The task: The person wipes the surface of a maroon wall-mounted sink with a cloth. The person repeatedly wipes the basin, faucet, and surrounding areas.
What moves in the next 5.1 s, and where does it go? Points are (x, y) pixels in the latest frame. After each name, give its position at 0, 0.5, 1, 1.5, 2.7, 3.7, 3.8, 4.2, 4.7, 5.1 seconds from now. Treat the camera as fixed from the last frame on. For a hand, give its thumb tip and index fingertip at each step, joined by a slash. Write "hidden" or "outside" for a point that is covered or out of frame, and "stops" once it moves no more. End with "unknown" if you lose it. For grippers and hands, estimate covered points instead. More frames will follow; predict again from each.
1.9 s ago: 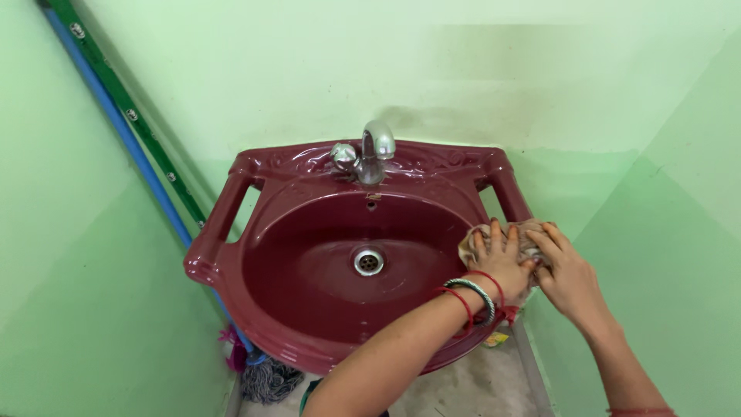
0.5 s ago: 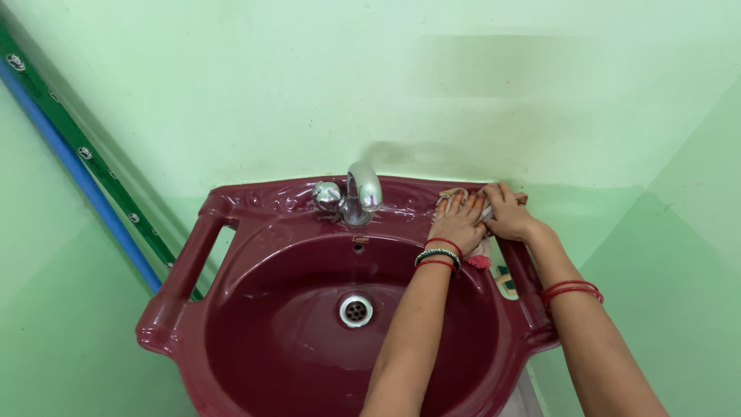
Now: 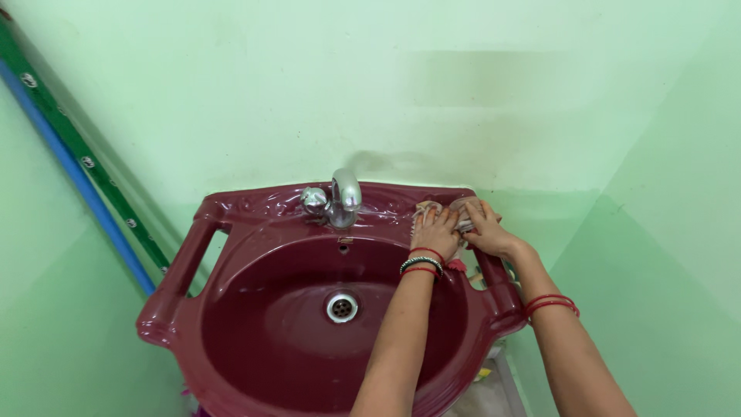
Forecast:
beige cleaning cloth: (452, 220) (476, 243) (491, 268) (501, 289) (420, 403) (229, 370) (219, 361) (224, 358) (278, 402) (381, 408)
left hand: (456, 233)/(456, 209) (480, 255)/(475, 230) (500, 280)/(487, 254) (523, 310)/(499, 271) outside/(400, 392) (226, 372)/(225, 348) (215, 359)/(217, 336) (213, 367)/(223, 340) (262, 415)/(259, 386) outside/(358, 403)
right hand: (466, 237)/(469, 204) (487, 258)/(487, 224) (510, 279)/(506, 256) (519, 308)/(526, 280) outside/(436, 404) outside/(193, 390) outside/(184, 373) (208, 416)/(206, 371) outside outside/(400, 414)

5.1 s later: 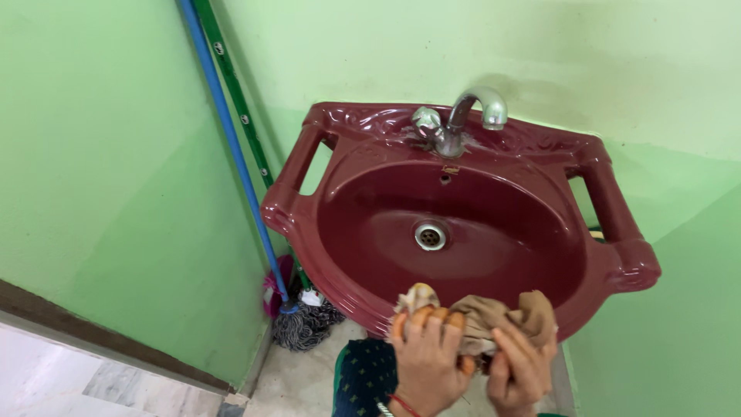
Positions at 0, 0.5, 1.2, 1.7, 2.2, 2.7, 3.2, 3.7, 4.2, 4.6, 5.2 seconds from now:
beige cleaning cloth: (477, 321) (542, 288) (545, 290) (503, 312) (400, 302) (315, 239) (300, 197) (325, 160) (337, 127) (339, 109) (363, 124)
left hand: (469, 348)/(457, 312) (556, 324)/(531, 307) (566, 317)/(548, 311) (494, 357)/(496, 318) (380, 334)/(386, 300) (304, 263)/(312, 235) (295, 215)/(297, 188) (317, 172)/(316, 144) (333, 141)/(327, 113) (338, 128)/(331, 100) (360, 138)/(366, 121)
right hand: (499, 348)/(496, 329) (571, 284)/(554, 275) (565, 281)/(555, 272) (519, 332)/(521, 305) (394, 340)/(408, 295) (321, 295)/(322, 240) (303, 225)/(315, 193) (328, 172)/(331, 153) (342, 139)/(347, 121) (342, 127)/(349, 104) (364, 134)/(388, 110)

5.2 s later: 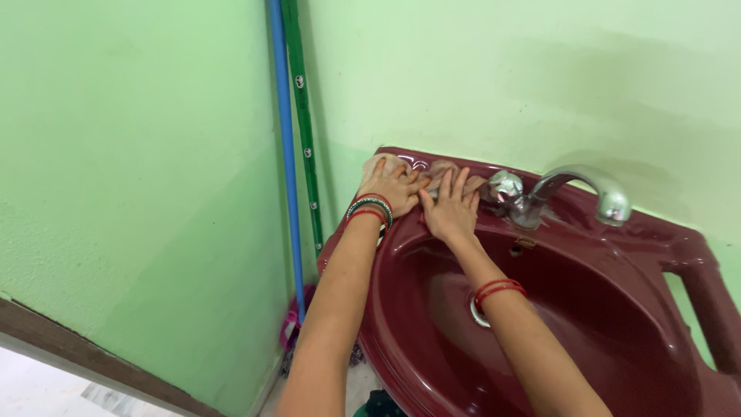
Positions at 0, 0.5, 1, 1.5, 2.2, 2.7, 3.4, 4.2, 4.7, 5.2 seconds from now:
beige cleaning cloth: (424, 180) (448, 208) (502, 239) (535, 252) (580, 255) (599, 257) (623, 268) (667, 330) (681, 361) (692, 389)
left hand: (419, 195)/(426, 177) (439, 222)/(451, 204) (486, 254)/(503, 235) (522, 264)/(538, 243) (587, 266)/(577, 241) (608, 273)/(599, 244) (640, 294)/(632, 261) (686, 357)/(663, 306) (707, 399)/(676, 338) outside/(674, 366)
right hand: (423, 191)/(451, 169) (456, 235)/(469, 200) (515, 262)/(523, 231) (552, 256)/(556, 233) (589, 264)/(600, 241) (612, 261)/(628, 242) (643, 280)/(671, 255) (713, 346)/(730, 329) (733, 385)/outside (735, 409)/outside

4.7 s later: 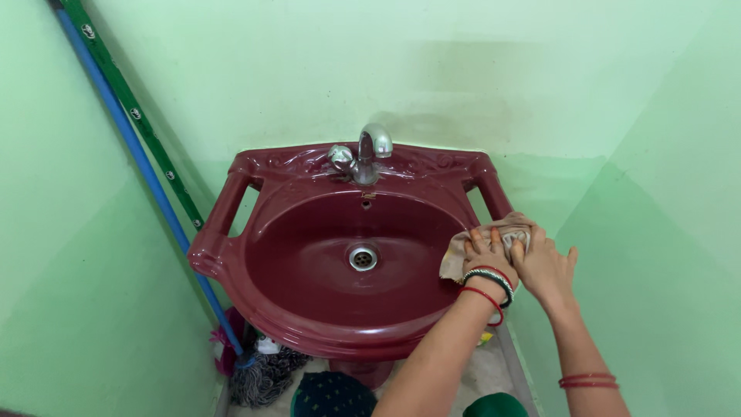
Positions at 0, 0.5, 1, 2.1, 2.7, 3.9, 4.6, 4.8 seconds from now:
beige cleaning cloth: (493, 241) (497, 256) (487, 274) (446, 315) (400, 336) (263, 284) (325, 327) (356, 332)
left hand: (512, 261)/(490, 227) (505, 282)/(487, 246) (492, 295)/(474, 279) (450, 343)/(434, 312) (388, 365)/(382, 332) (244, 286)/(253, 275) (311, 335)/(306, 318) (352, 346)/(342, 326)
right hand: (518, 244)/(536, 230) (517, 257)/(540, 239) (507, 275)/(520, 255) (478, 320)/(463, 298) (415, 357)/(413, 335) (238, 301)/(257, 272) (329, 357)/(323, 320) (368, 360)/(362, 328)

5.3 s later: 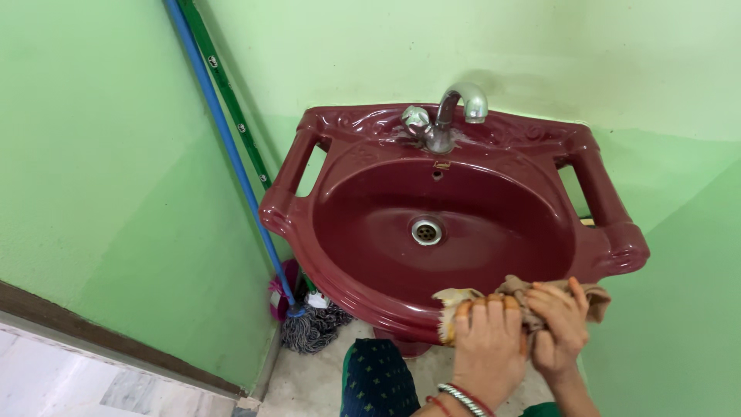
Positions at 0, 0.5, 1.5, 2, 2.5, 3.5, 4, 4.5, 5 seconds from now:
beige cleaning cloth: (519, 303) (572, 263) (521, 301) (417, 310) (343, 263) (357, 277) (452, 310) (546, 292) (579, 250)
left hand: (523, 331)/(509, 302) (576, 282)/(560, 267) (522, 326)/(511, 297) (411, 326)/(405, 293) (326, 259)/(331, 251) (346, 269)/(348, 266) (444, 342)/(442, 298) (545, 313)/(535, 295) (579, 271)/(557, 252)
right hand: (543, 325)/(530, 298) (591, 266)/(567, 254) (541, 304)/(524, 288) (418, 333)/(417, 301) (328, 283)/(334, 256) (347, 301)/(348, 272) (471, 334)/(459, 310) (567, 302)/(547, 282) (589, 244)/(569, 238)

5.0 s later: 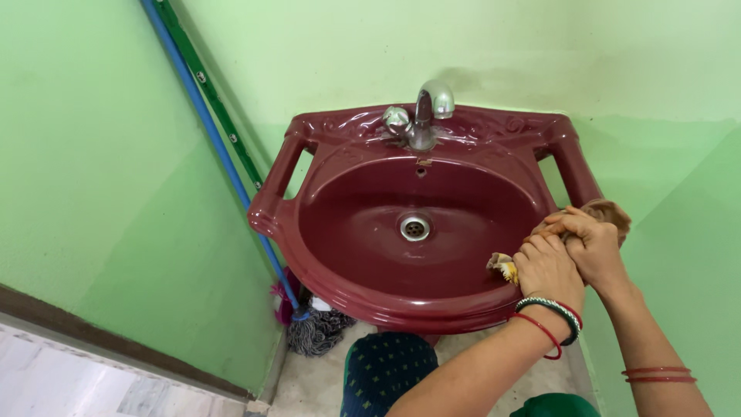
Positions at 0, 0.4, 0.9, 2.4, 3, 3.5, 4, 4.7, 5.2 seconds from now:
beige cleaning cloth: (562, 237) (552, 228) (535, 186) (533, 156) (525, 176) (532, 189) (538, 218) (550, 230) (535, 260)
left hand: (563, 259)/(541, 241) (592, 242)/(559, 197) (557, 192)/(544, 157) (531, 162)/(526, 145) (544, 188)/(524, 158) (565, 202)/(539, 170) (599, 237)/(566, 203) (628, 252)/(593, 226) (581, 284)/(540, 266)
right hand: (570, 231)/(550, 226) (592, 211)/(574, 203) (572, 175)/(553, 164) (545, 153)/(532, 145) (546, 166)/(537, 164) (566, 181)/(553, 173) (597, 215)/(590, 203) (585, 239)/(611, 226) (559, 272)/(564, 254)

